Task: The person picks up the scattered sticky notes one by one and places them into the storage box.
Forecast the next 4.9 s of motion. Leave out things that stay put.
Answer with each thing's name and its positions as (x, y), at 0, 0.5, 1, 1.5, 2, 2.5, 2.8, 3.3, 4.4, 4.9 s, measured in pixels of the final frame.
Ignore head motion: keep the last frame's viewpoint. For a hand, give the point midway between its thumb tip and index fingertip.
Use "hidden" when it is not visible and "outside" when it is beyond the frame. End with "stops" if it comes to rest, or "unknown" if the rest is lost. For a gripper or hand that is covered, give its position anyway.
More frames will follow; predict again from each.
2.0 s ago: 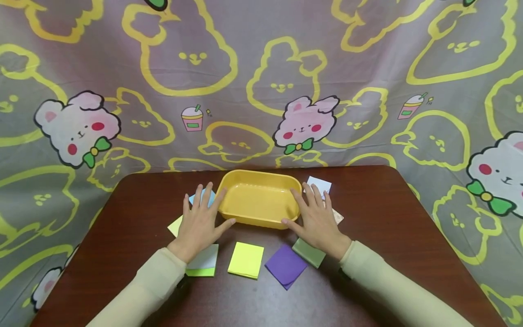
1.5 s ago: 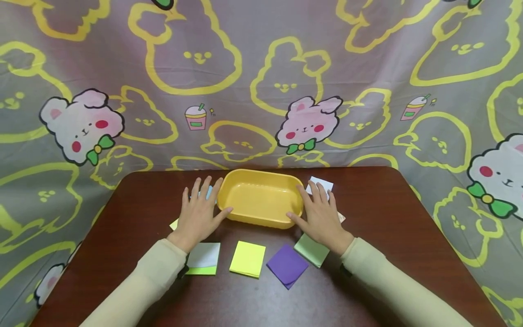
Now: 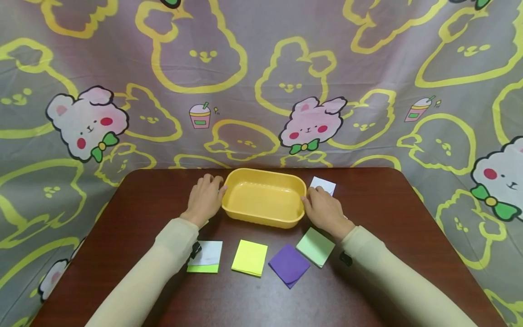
left hand: (224, 184) (222, 189) (220, 195) (219, 196) (219, 198) (219, 201) (219, 201) (220, 201) (223, 193) (230, 193)
right hand: (305, 200) (306, 202) (307, 203) (307, 201) (306, 197) (306, 195) (307, 195) (306, 194) (305, 189) (302, 194)

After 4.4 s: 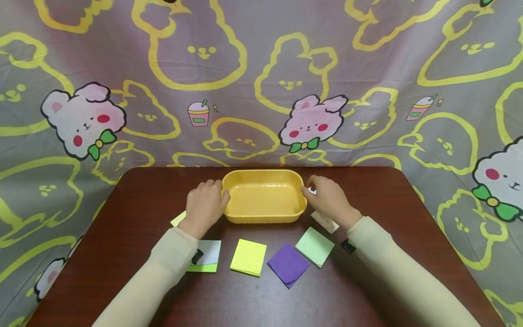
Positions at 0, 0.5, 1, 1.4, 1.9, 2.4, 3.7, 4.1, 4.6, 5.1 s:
left hand: (222, 192) (229, 192) (237, 198) (248, 205) (256, 207) (263, 211) (280, 213) (284, 212) stops
right hand: (304, 188) (301, 193) (300, 198) (301, 201) (304, 204) (309, 206) (317, 201) (321, 196) (323, 191) (325, 186)

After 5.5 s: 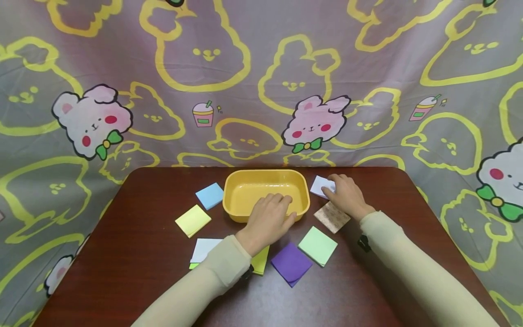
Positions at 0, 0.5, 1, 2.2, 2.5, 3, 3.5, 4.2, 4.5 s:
pale lavender sticky note pad: (324, 187) (324, 187) (324, 187) (323, 187) (325, 186) (327, 185) (328, 181) (320, 174) (318, 171)
left hand: (293, 208) (296, 206) (297, 205) (299, 202) (302, 200) (304, 196) (305, 194) (304, 185) (303, 181)
right hand: (326, 183) (325, 182) (325, 184) (328, 182) (328, 181) (330, 178) (331, 173) (324, 167) (319, 166)

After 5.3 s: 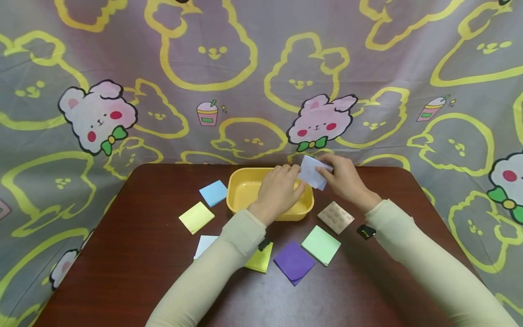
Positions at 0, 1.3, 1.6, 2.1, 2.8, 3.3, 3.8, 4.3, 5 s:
pale lavender sticky note pad: (315, 172) (305, 181) (304, 183) (300, 187) (296, 193) (293, 196) (291, 200) (289, 201) (285, 200)
left hand: (302, 177) (295, 178) (293, 179) (290, 183) (288, 189) (286, 193) (283, 195) stops
right hand: (316, 165) (307, 175) (305, 177) (300, 180) (296, 187) (293, 191) (291, 195) (290, 195) (285, 202)

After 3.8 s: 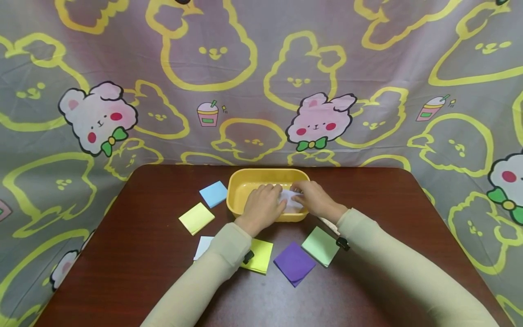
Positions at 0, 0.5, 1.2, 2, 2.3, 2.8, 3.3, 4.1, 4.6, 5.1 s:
left hand: (283, 195) (281, 196) (280, 196) (279, 195) (279, 194) (277, 192) (276, 193) (267, 194) (262, 193) (255, 194)
right hand: (291, 196) (290, 196) (285, 202) (283, 194) (283, 192) (283, 190) (281, 193) (274, 198) (270, 202) (267, 203)

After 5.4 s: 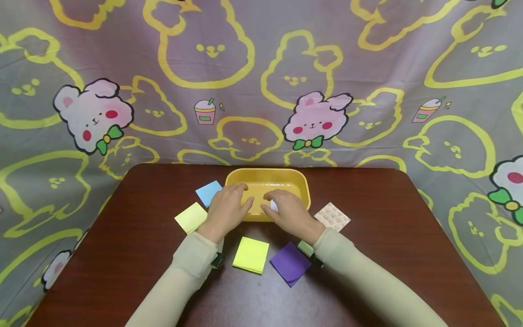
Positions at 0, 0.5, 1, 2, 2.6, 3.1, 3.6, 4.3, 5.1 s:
left hand: (249, 194) (242, 196) (232, 194) (217, 189) (213, 189) (211, 188) (212, 190) (211, 193) (208, 186)
right hand: (262, 203) (255, 206) (247, 207) (238, 207) (233, 205) (229, 203) (227, 203) (224, 202) (221, 201)

